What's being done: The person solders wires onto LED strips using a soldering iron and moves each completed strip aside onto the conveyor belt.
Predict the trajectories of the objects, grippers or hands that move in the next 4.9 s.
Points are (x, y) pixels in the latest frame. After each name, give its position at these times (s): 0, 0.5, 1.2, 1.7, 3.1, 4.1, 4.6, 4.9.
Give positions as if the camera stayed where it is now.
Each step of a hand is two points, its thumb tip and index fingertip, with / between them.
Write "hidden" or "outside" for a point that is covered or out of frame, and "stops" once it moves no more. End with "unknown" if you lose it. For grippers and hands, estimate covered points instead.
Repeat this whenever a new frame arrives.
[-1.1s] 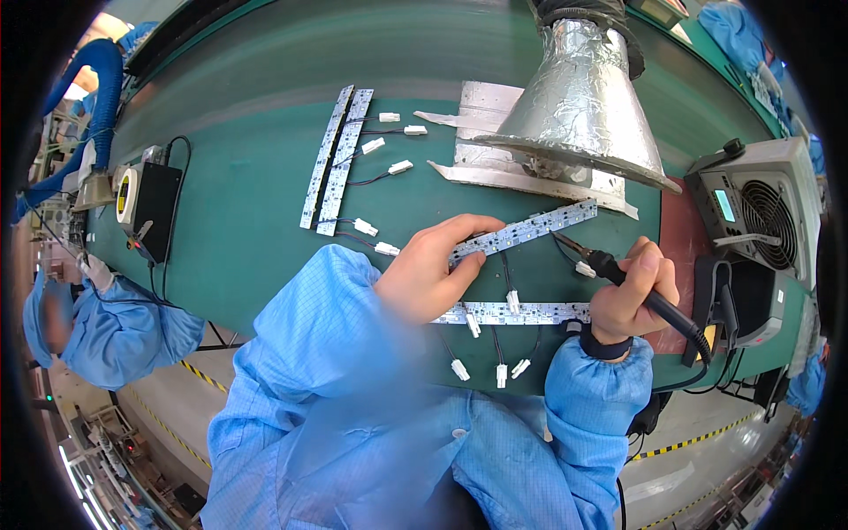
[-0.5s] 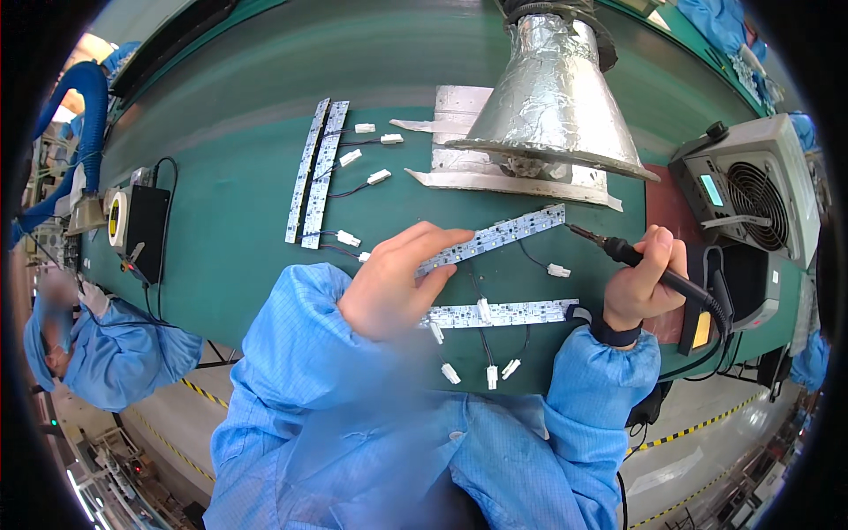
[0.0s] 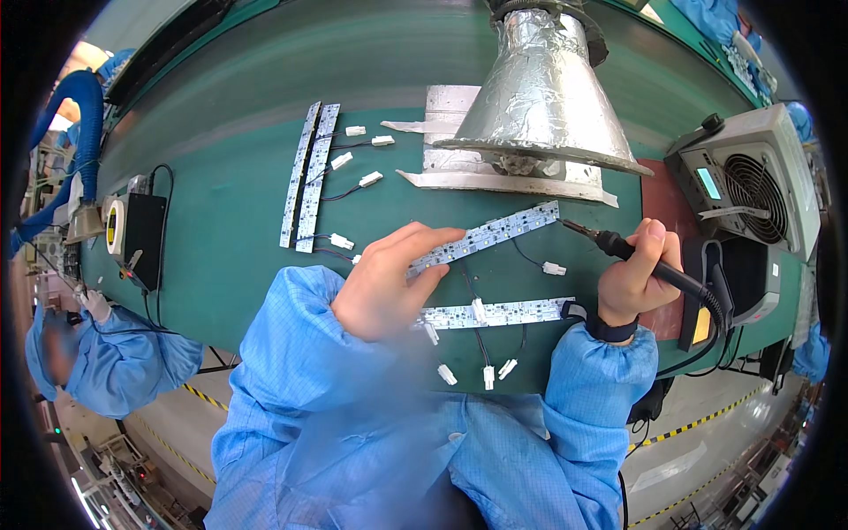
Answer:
soldering iron: (635, 256) (635, 254) (656, 246) (661, 245) (669, 262) (536, 316) (534, 313) (601, 286)
white LED strip with wires: (478, 237) (478, 237) (478, 239) (401, 241) (283, 176) stops
white LED strip with wires: (494, 314) (494, 314) (494, 314) (494, 314) (498, 234) (488, 238) stops
left hand: (436, 270)/(458, 236) (439, 269)/(456, 234) (442, 270)/(457, 234) (352, 284)/(361, 248) (460, 270)/(465, 238) (450, 270)/(466, 232) stops
right hand: (658, 224)/(635, 244) (656, 223)/(634, 243) (687, 227)/(664, 244) (688, 221)/(662, 235) (699, 243)/(669, 255) (550, 295)/(551, 303) (543, 290)/(546, 303) (626, 260)/(609, 281)

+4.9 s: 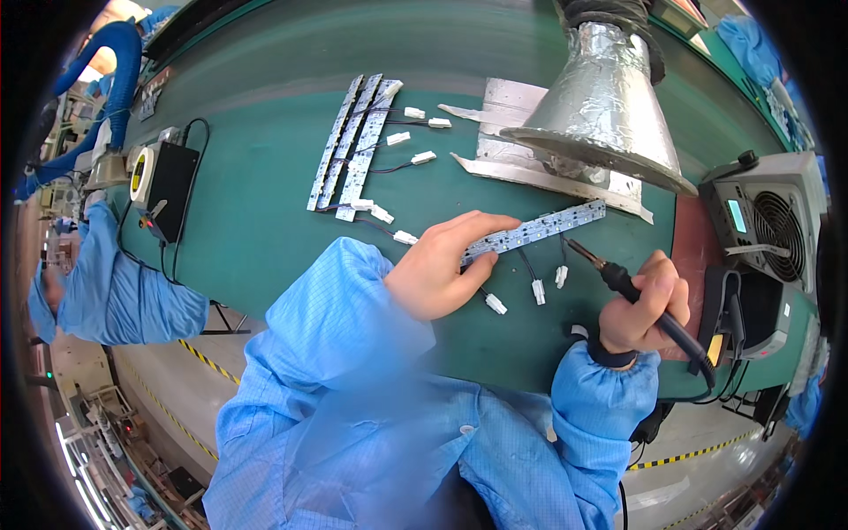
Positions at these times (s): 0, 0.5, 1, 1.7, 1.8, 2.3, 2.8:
soldering iron: (633, 293) (628, 280) (627, 280) (662, 276) (662, 275) stops
left hand: (487, 258)/(513, 224) (488, 256)/(512, 224) (487, 257)/(512, 225) (483, 259)/(495, 228) stops
right hand: (660, 271)/(640, 290) (655, 256)/(636, 283) (651, 253)/(633, 280) (692, 248)/(666, 266) (688, 246)/(663, 264) (684, 241)/(658, 258) (682, 241)/(658, 260)

